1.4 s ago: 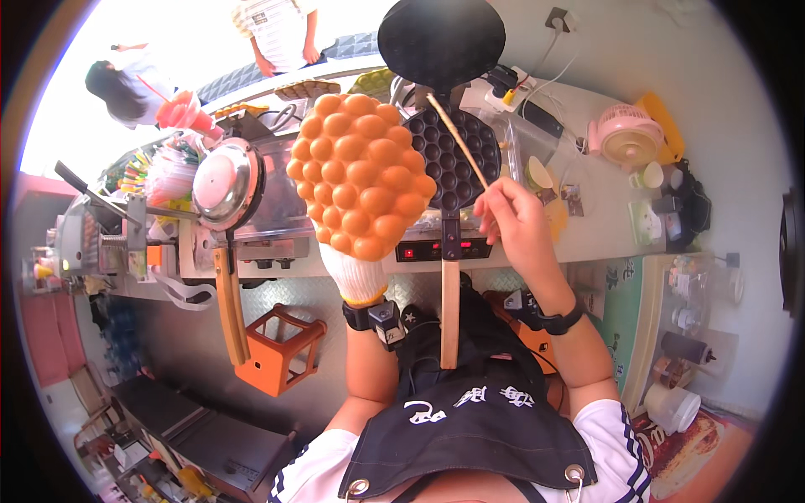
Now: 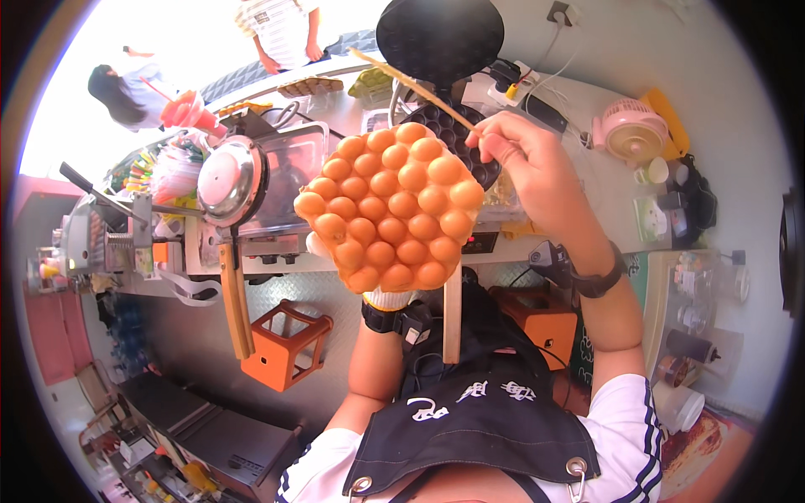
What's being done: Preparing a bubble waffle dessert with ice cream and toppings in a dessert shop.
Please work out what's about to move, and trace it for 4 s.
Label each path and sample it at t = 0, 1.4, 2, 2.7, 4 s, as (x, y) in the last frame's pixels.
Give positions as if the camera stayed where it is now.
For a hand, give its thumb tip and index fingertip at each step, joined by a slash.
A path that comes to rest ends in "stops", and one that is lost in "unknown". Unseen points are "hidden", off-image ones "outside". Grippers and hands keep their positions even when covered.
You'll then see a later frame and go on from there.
golden bubble waffle: (391, 207) (366, 224) (279, 353) (338, 311) (519, 324)
green and white paper cup: hidden (481, 269) (432, 324) (473, 316) (523, 282)
wooden skewer: (415, 88) (584, 259) (556, 327) (590, 283) (620, 272)
white knit glove with yellow cuff: (387, 297) (392, 337) (332, 438) (337, 392) (445, 360)
left hand: (344, 200)/(384, 154) (291, 308)/(350, 166) (293, 422)/(274, 309) (373, 352)/(340, 302) (517, 357)/(557, 250)
right hand: (489, 134)/(484, 148) (474, 317)/(510, 249) (410, 376)/(462, 310) (459, 370)/(494, 291) (513, 323)/(552, 256)

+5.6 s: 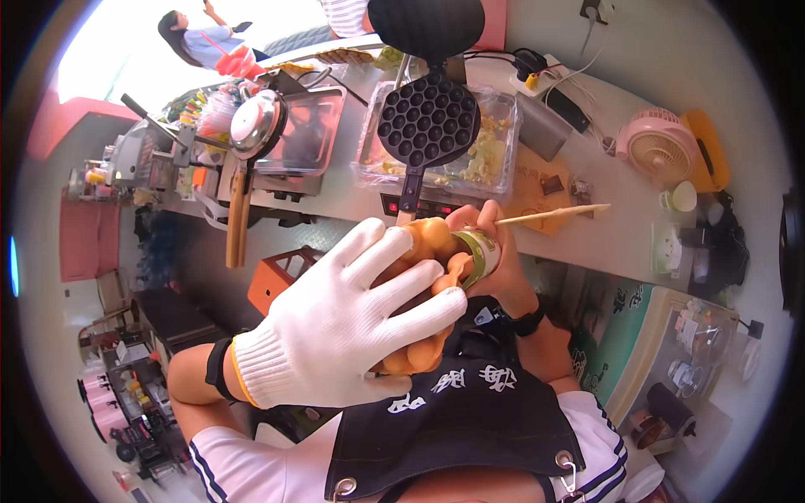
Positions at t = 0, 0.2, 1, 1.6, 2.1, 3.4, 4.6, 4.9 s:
golden bubble waffle: (421, 296) (394, 339) (644, 251) (650, 213) (651, 214) (659, 218) (658, 209) (658, 209)
green and white paper cup: (479, 255) (446, 291) hidden hidden hidden hidden hidden hidden
wooden skewer: (551, 214) (518, 230) hidden hidden hidden (673, 238) (685, 224) (690, 219)
white knit glove with yellow cuff: (337, 321) (320, 373) (644, 260) (652, 205) (653, 205) (654, 199) (658, 176) (629, 179)
left hand: (407, 352)/(452, 300) (385, 394)/(417, 343) (642, 265)/(652, 232) (653, 225)/(656, 199) (654, 228)/(655, 205) (659, 228)/(652, 215) (659, 179)/(652, 168) (624, 155)/(623, 157)
right hand: (456, 291)/(481, 229) (432, 322)/(452, 256) (631, 235)/(620, 217) (622, 211)/(613, 190) (615, 232)/(605, 221) (662, 230)/(643, 209) (633, 243)/(644, 243) (659, 219)/(662, 219)

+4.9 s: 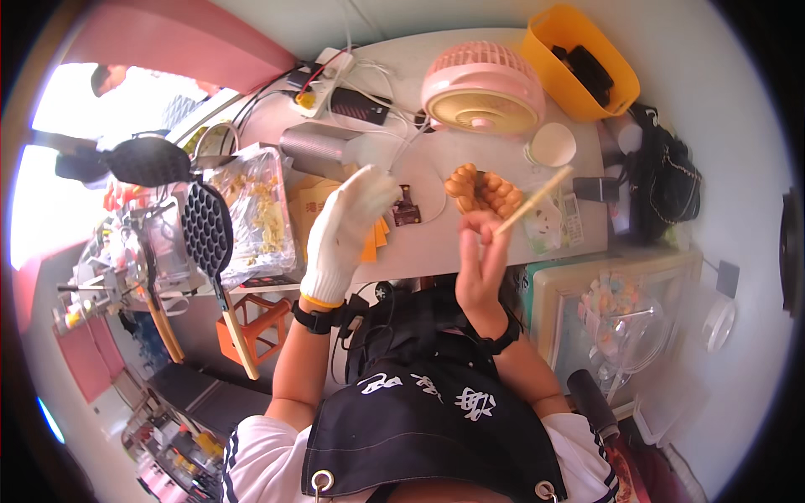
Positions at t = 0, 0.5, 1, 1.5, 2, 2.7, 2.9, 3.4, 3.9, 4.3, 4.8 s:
wooden skewer: (533, 200) (338, 170) (307, 221) (316, 213) (341, 154) (375, 161) (366, 163) (366, 189) (356, 172) (361, 176) (352, 184)
white knit glove with yellow cuff: (345, 233) (342, 277) (338, 305) (341, 298) (332, 241) (323, 226) stops
small brown snack packet: (354, 209) (354, 209) (354, 209) (354, 209) (362, 211) (371, 214) (365, 228) (373, 236) (365, 234) (367, 227) (368, 223)
left hand: (347, 190)/(380, 169) (340, 249)/(335, 220) (351, 278)/(350, 255) (345, 288)/(353, 259) (328, 282)/(335, 267) (345, 278)/(339, 269) (366, 240)/(347, 218) (353, 216)/(362, 222) (347, 212)/(356, 216) (349, 217)/(350, 209) (374, 229)/(358, 207)
right hand: (465, 225)/(474, 222) (342, 208)/(351, 209) (327, 254)/(337, 242) (342, 225)/(344, 224) (349, 198)/(354, 195) (370, 220)/(379, 207) (363, 222)/(377, 209) (371, 227)/(381, 219) (368, 228)/(383, 215) (372, 220)/(385, 212) (378, 214)/(383, 208)

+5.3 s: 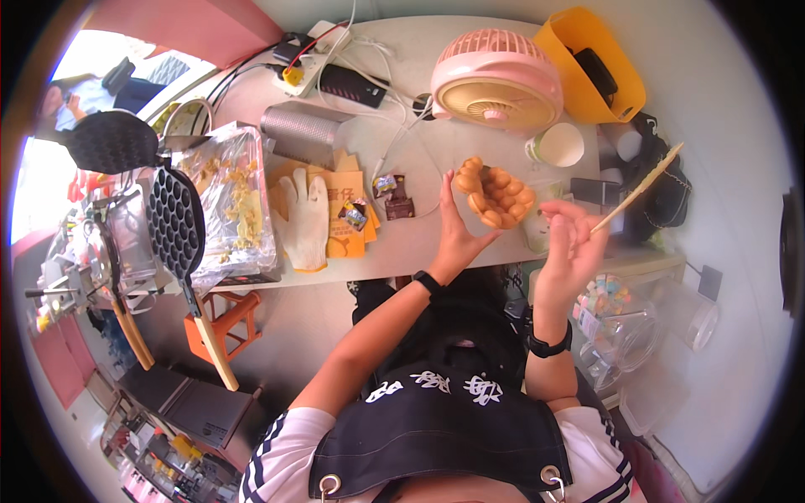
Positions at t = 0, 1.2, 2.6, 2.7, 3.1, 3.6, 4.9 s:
golden bubble waffle: (494, 194) (193, 459) (136, 445) (135, 445) (121, 427) (99, 399) (83, 348)
green and white paper cup: hidden (214, 444) (147, 441) (146, 442) (131, 427) (106, 398) (88, 354)
wooden skewer: (636, 189) (174, 334) hidden hidden hidden hidden hidden
left hand: (494, 220)/(442, 170) (229, 448)/(211, 440) (150, 448)/(141, 428) (148, 446)/(140, 428) (134, 432)/(128, 414) (108, 403)/(107, 392) (90, 357)/(92, 345)
right hand: (553, 216)/(566, 231) (189, 354)/(192, 356) (217, 329)/(227, 324) (224, 340)/(231, 336) (174, 355)/(176, 352) (98, 335)/(99, 336) (91, 311)/(91, 310)

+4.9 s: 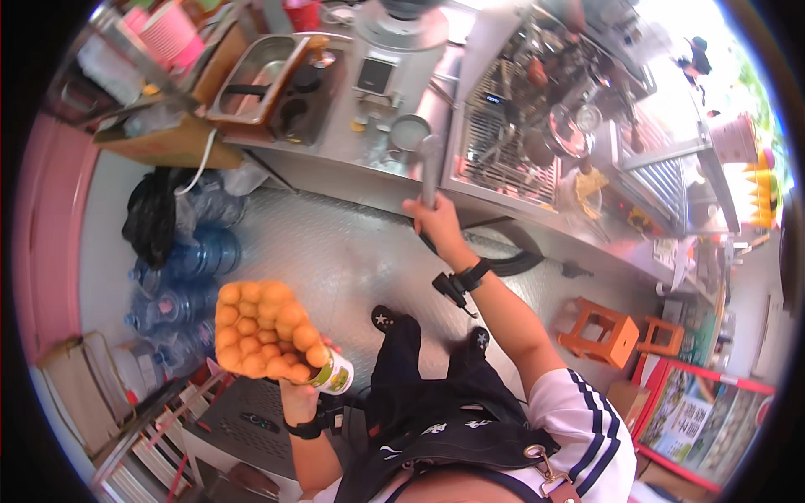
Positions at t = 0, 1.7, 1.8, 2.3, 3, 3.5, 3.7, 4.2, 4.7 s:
golden bubble waffle: (267, 331) (508, 260) (502, 250) (488, 228) stops
green and white paper cup: (331, 372) (492, 282) (488, 275) (480, 258) (471, 252) (479, 252) stops
metal ice cream scoop: (430, 170) (546, 261) (540, 226) hidden hidden (528, 217) (524, 220) (518, 217) (524, 217)
left hand: (315, 388)/(307, 327) (494, 280)/(499, 269) (493, 270)/(497, 258) (485, 255)/(484, 234) (479, 248)/(476, 229) (487, 247)/(484, 230) stops
right hand: (416, 207)/(423, 204) (544, 279)/(551, 277) (539, 234)/(547, 231) (522, 202)/(521, 197) (522, 203)/(518, 202) (527, 213)/(527, 216) (525, 214)/(526, 220) (518, 212)/(518, 218) (527, 211)/(520, 217)

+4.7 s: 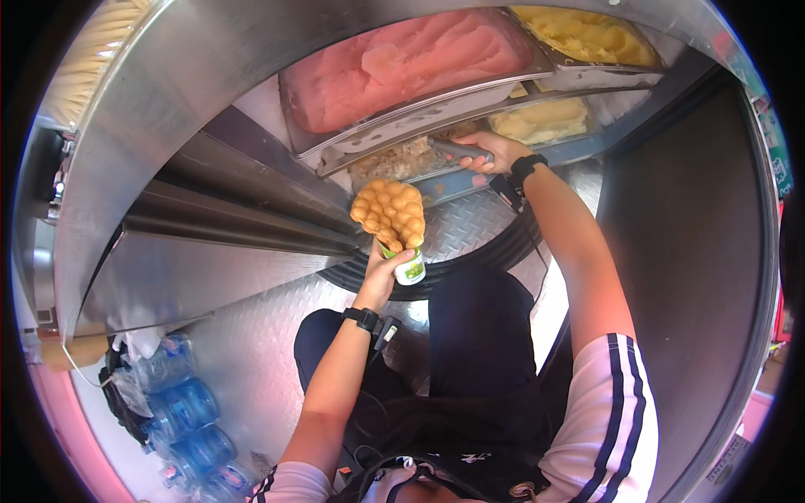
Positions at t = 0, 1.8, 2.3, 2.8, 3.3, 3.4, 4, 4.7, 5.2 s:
golden bubble waffle: (389, 214) (398, 212) (401, 205) (404, 204) (403, 208) (408, 204) (408, 202) (410, 202) (417, 206)
green and white paper cup: (407, 267) (421, 260) (425, 258) (423, 257) (420, 260) (425, 256) (431, 255) stops
metal ice cream scoop: (455, 150) (468, 150) (460, 148) (454, 147) (474, 145) (474, 150) (434, 195) (452, 196) (454, 207)
left hand: (412, 250)/(396, 222) (421, 247)/(399, 220) (429, 243)/(409, 213) (428, 243)/(408, 214) (429, 244)/(407, 214) (432, 240)/(408, 208) (438, 238)/(415, 208) (440, 239)/(413, 207) (445, 246)/(421, 212)
right hand: (451, 137)/(448, 157) (468, 168)/(469, 170) (462, 129)/(460, 121) (460, 140)/(459, 142) (478, 135)/(476, 139) (478, 142)/(476, 145) (460, 209)/(456, 194) (465, 190)/(460, 194) (466, 194)/(464, 202)

